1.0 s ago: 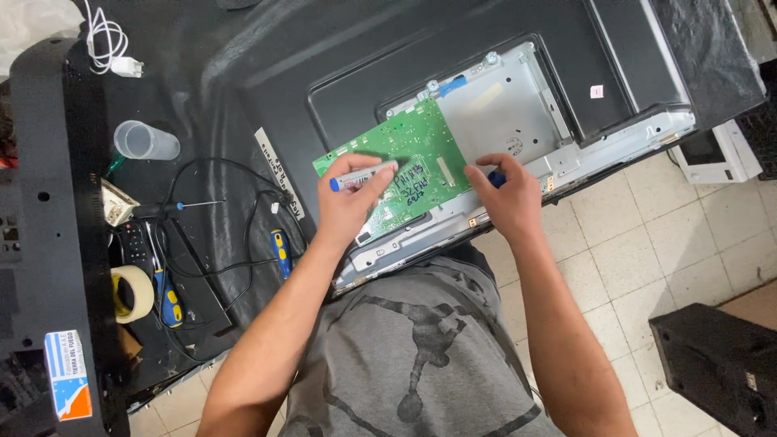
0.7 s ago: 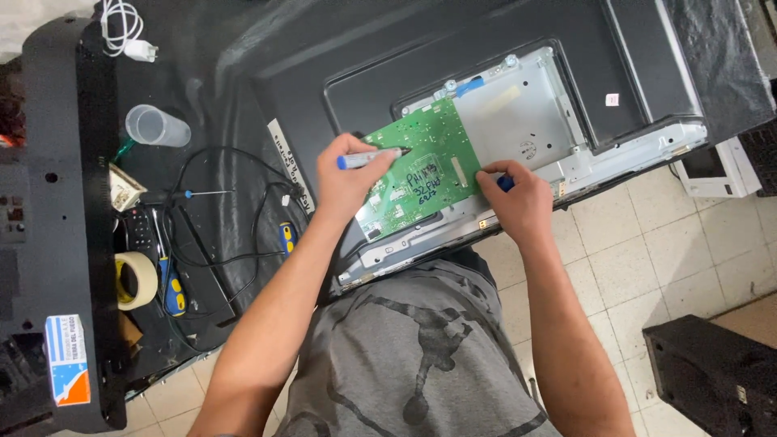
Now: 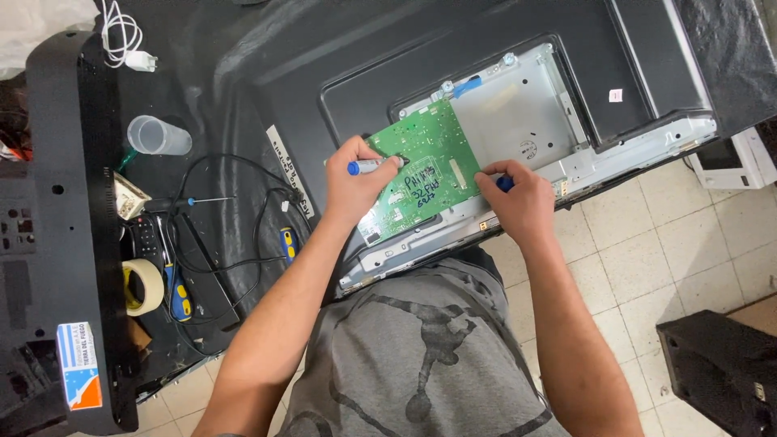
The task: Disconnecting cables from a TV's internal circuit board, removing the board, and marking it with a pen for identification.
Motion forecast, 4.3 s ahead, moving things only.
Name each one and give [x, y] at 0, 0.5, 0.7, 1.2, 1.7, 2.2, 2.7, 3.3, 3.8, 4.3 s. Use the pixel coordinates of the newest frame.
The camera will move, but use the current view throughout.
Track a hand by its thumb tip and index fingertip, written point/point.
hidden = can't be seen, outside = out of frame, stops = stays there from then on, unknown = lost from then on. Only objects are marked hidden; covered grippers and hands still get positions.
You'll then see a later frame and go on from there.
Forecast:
white and blue marker pen: [374, 165] [365, 157] [369, 160] [359, 147] [368, 154] [369, 157] [373, 156] [376, 157] [382, 161] [378, 173]
left hand: [392, 159]/[377, 161] [397, 156]/[382, 144] [399, 161]/[385, 157] [385, 146]/[383, 143] [391, 151]/[380, 150] [391, 158]/[378, 155] [396, 153]/[382, 152] [400, 153]/[387, 150] [405, 157]/[393, 153] [395, 161]/[396, 164]
right hand: [480, 177]/[487, 174] [482, 176]/[488, 173] [482, 177]/[488, 174] [481, 173]/[487, 172] [480, 174]/[488, 174] [479, 172]/[488, 173] [480, 173]/[490, 174] [480, 172]/[490, 173] [478, 175]/[487, 174] [499, 186]/[499, 149]

